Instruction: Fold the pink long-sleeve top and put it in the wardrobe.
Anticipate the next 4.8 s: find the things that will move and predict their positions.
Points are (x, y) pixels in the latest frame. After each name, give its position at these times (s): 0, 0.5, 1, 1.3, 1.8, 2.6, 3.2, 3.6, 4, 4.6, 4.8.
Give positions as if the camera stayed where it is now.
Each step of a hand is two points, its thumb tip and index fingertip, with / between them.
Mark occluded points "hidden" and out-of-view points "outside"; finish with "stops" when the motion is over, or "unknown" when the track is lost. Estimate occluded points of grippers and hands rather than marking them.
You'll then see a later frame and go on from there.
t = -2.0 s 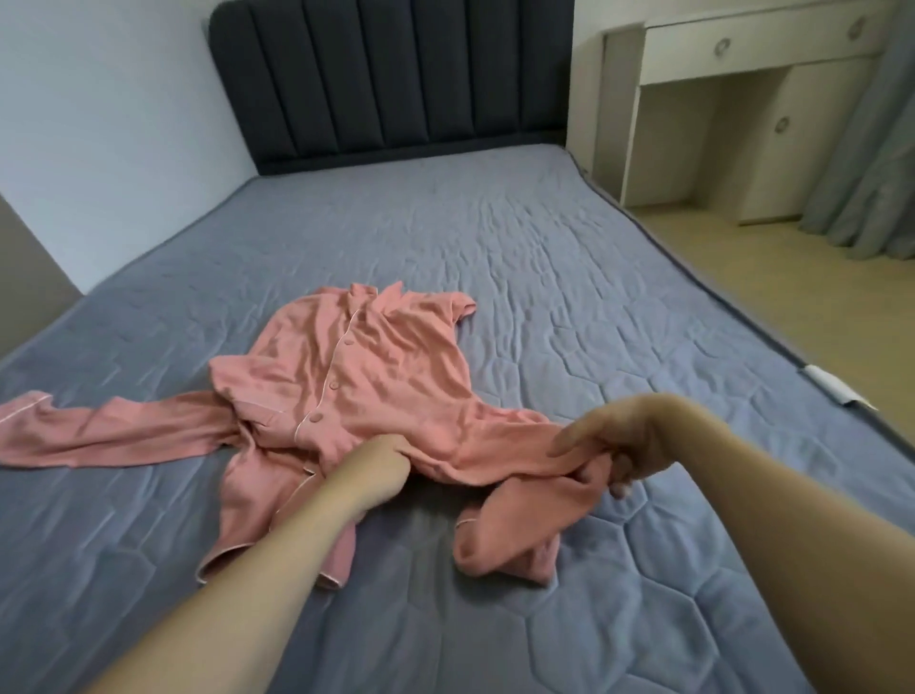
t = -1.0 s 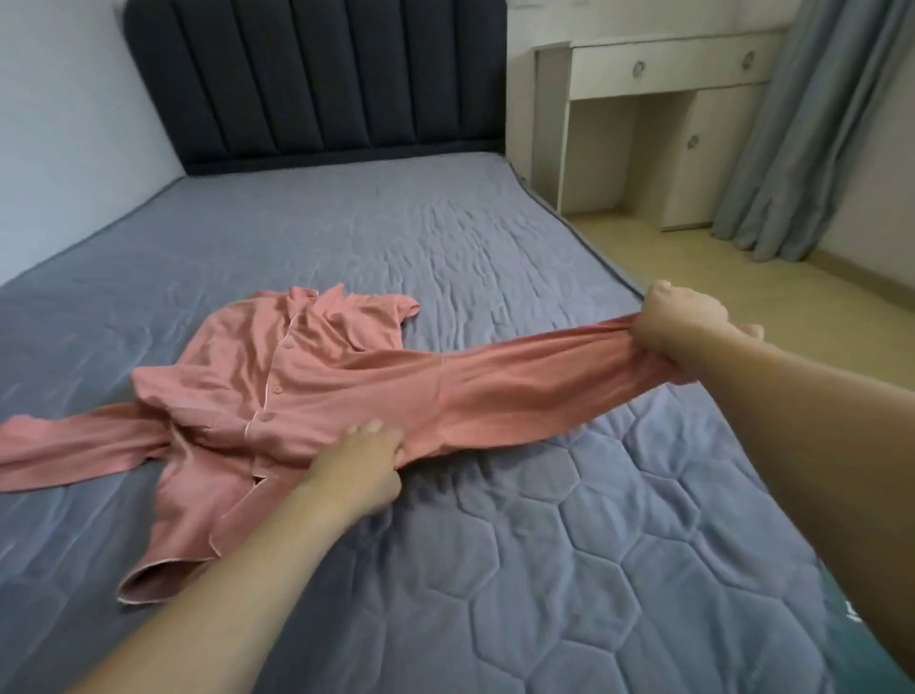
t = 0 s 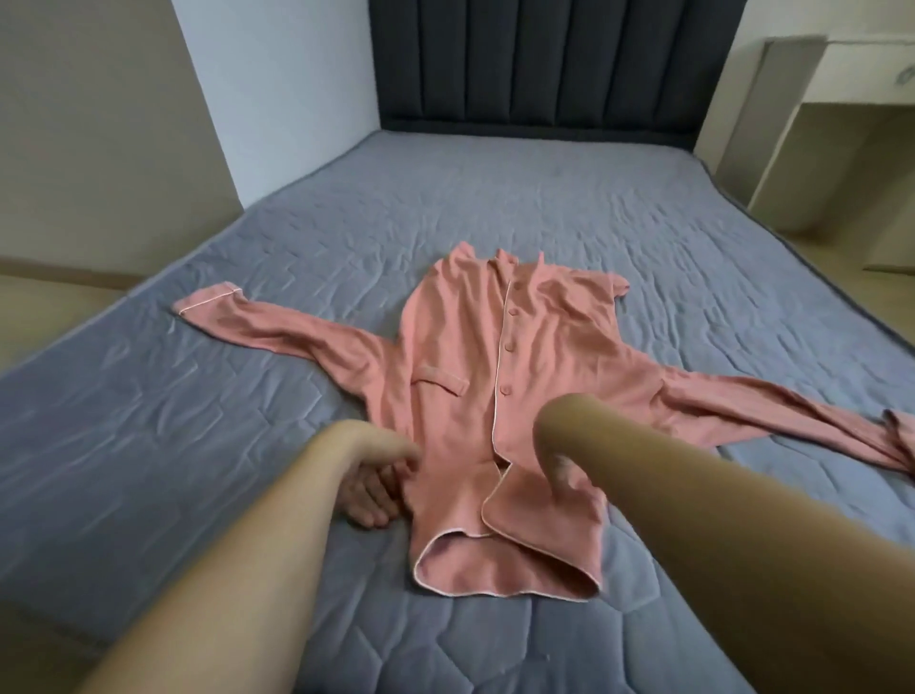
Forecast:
pink long-sleeve pajama top: (508, 386) (496, 354) (457, 334) (453, 336) (440, 334) (500, 380) (520, 383) (521, 353) (514, 370) (511, 363) (511, 372)
left hand: (413, 478)/(397, 503) (261, 358)/(270, 367) (152, 297)/(164, 298) (198, 292)/(199, 292) (207, 305)/(176, 279) (320, 285)/(297, 283) (466, 247)/(447, 259) (433, 220)/(422, 220) (481, 253)/(480, 243) (483, 252)/(490, 251) (495, 273)/(483, 274)
right hand: (542, 469)/(561, 480) (369, 347)/(372, 334) (330, 321)/(351, 325) (322, 339)/(339, 329) (314, 331)/(336, 332) (445, 320)/(460, 303) (606, 278)/(610, 284) (643, 238)/(639, 225) (618, 267)/(620, 274) (570, 281)/(584, 287) (576, 278)/(576, 286)

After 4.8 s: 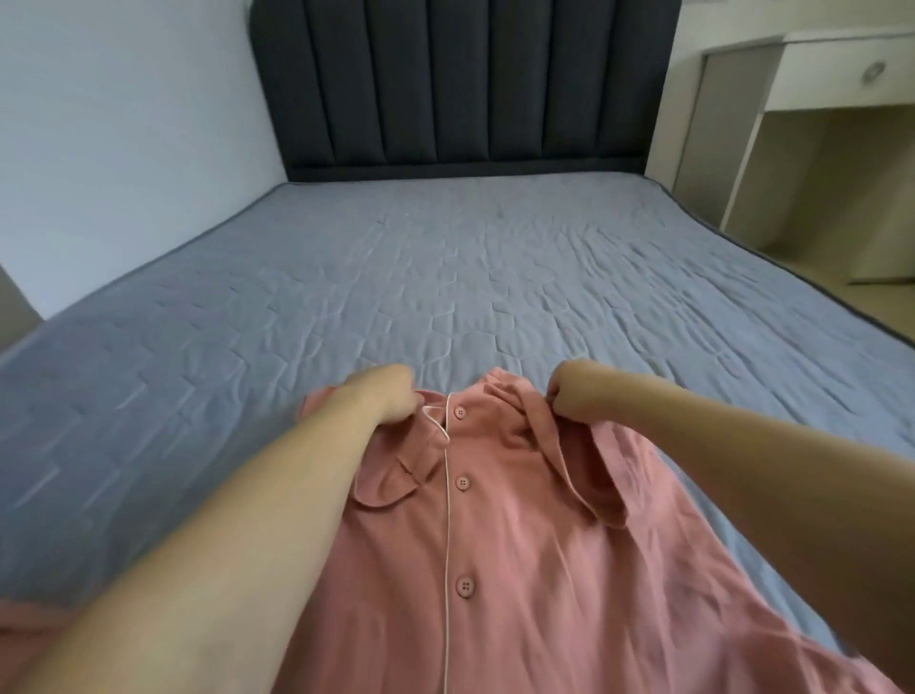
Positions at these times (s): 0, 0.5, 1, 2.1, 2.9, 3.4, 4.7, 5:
pink long-sleeve pajama top: (472, 572) (484, 542) (472, 542) (468, 547) (477, 542) (489, 529) outside outside
left hand: (423, 396)/(404, 401) (388, 364)/(383, 349) (341, 309)/(321, 305) (416, 373)/(409, 370) (418, 377)/(392, 386) (463, 357)/(444, 333) outside outside
right hand: (556, 400)/(556, 408) (618, 357)/(621, 360) (627, 303)/(631, 305) (497, 358)/(505, 356) (530, 357)/(552, 367) (545, 351)/(577, 341) outside outside

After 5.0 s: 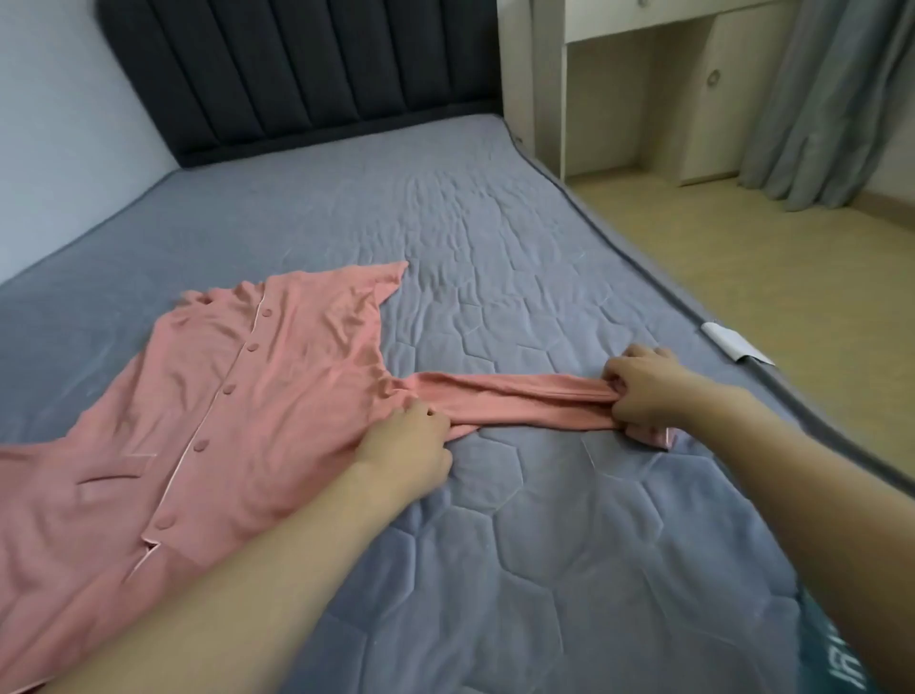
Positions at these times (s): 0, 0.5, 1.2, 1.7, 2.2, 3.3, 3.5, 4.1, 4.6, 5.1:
pink long-sleeve pajama top: (236, 429) (279, 443) (324, 415) (332, 433) (220, 457) (228, 413) (246, 417) (259, 404) (259, 404) (138, 483)
left hand: (440, 443)/(438, 425) (530, 398)/(520, 371) (563, 345)/(548, 352) (668, 450)/(622, 390) (325, 536)/(312, 478) (118, 488)/(130, 489) (111, 510)/(108, 537) (93, 524)/(101, 486) outside outside
right hand: (616, 405)/(607, 385) (786, 396)/(738, 405) (781, 315)/(774, 333) (790, 357)/(805, 361) (407, 473)/(421, 422) (242, 452)/(256, 485) (285, 487)/(295, 494) (223, 512)/(251, 466) outside outside

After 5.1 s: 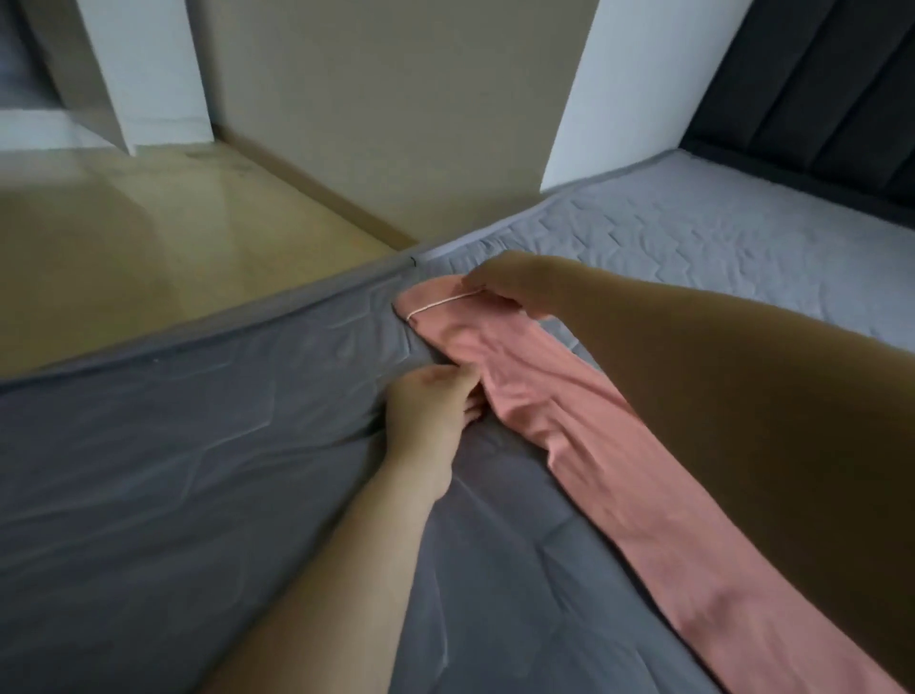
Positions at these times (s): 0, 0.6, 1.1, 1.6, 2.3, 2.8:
pink long-sleeve pajama top: (686, 558) outside outside outside outside outside
left hand: (476, 372)/(487, 377) (682, 402)/(693, 408) outside outside outside (857, 554)/(850, 572)
right hand: (468, 284)/(474, 290) (882, 251)/(848, 230) outside outside outside outside

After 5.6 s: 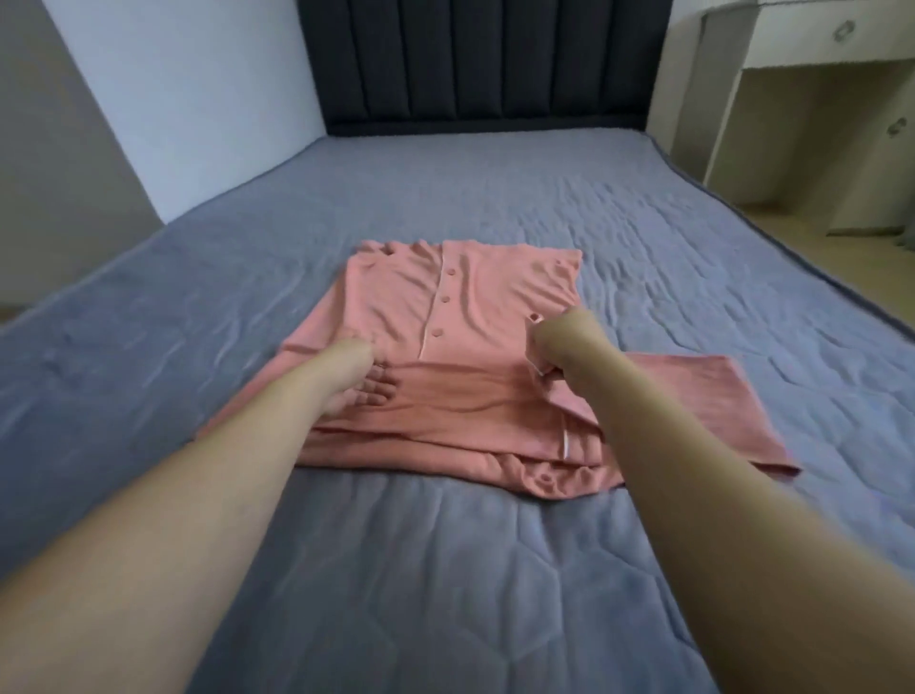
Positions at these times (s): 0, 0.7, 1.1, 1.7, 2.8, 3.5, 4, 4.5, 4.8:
pink long-sleeve pajama top: (450, 365) (446, 352) (418, 360) (441, 359) (444, 362) (457, 410) (464, 347) (475, 340) (475, 345)
left hand: (379, 360)/(392, 366) (424, 372)/(412, 366) (288, 362)/(263, 366) (308, 363)/(306, 364) (292, 468)/(311, 401) (214, 445)/(234, 444) (317, 293)/(310, 285) (356, 262)/(350, 271) (357, 276)/(352, 287)
right hand: (514, 347)/(522, 333) (546, 383)/(558, 368) (487, 376)/(524, 361) (561, 419)/(593, 390) (543, 499)/(530, 424) (665, 417)/(669, 394) (619, 277)/(631, 286) (599, 275)/(598, 282) (605, 283)/(609, 293)

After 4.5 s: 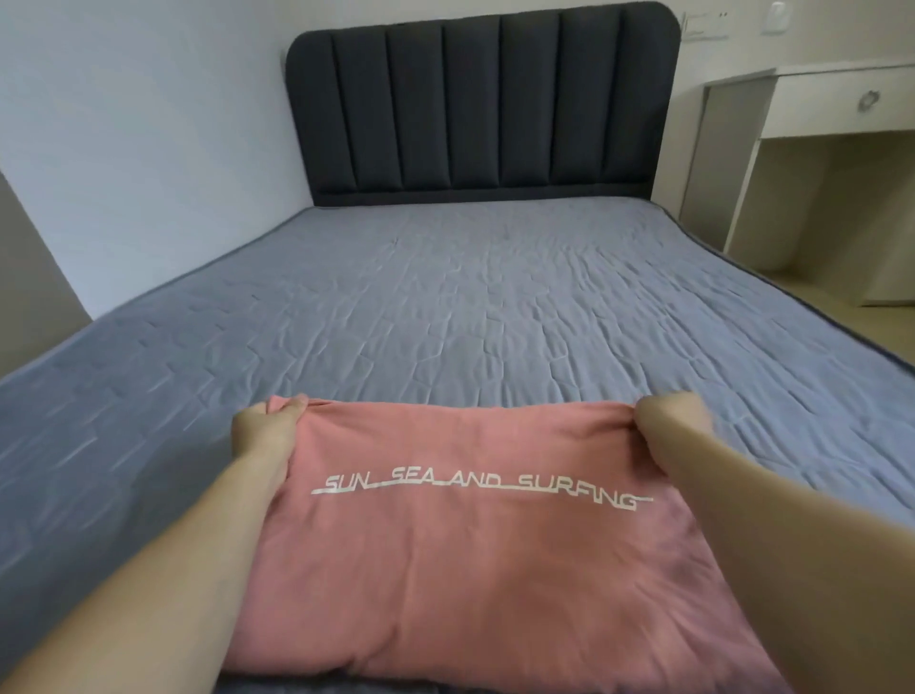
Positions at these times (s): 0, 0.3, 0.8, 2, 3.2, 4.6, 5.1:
pink long-sleeve pajama top: (479, 537) (478, 534) (480, 547) (480, 547) (348, 530) outside outside
left hand: (304, 394)/(296, 406) (309, 405)/(302, 420) (462, 442)/(457, 407) (274, 594)/(240, 539) (189, 562)/(202, 564) unknown
right hand: (651, 411)/(649, 418) (659, 419)/(662, 428) (538, 442)/(530, 409) (697, 618)/(714, 543) (237, 385)/(267, 383) (777, 680)/outside (711, 639)/(688, 645)

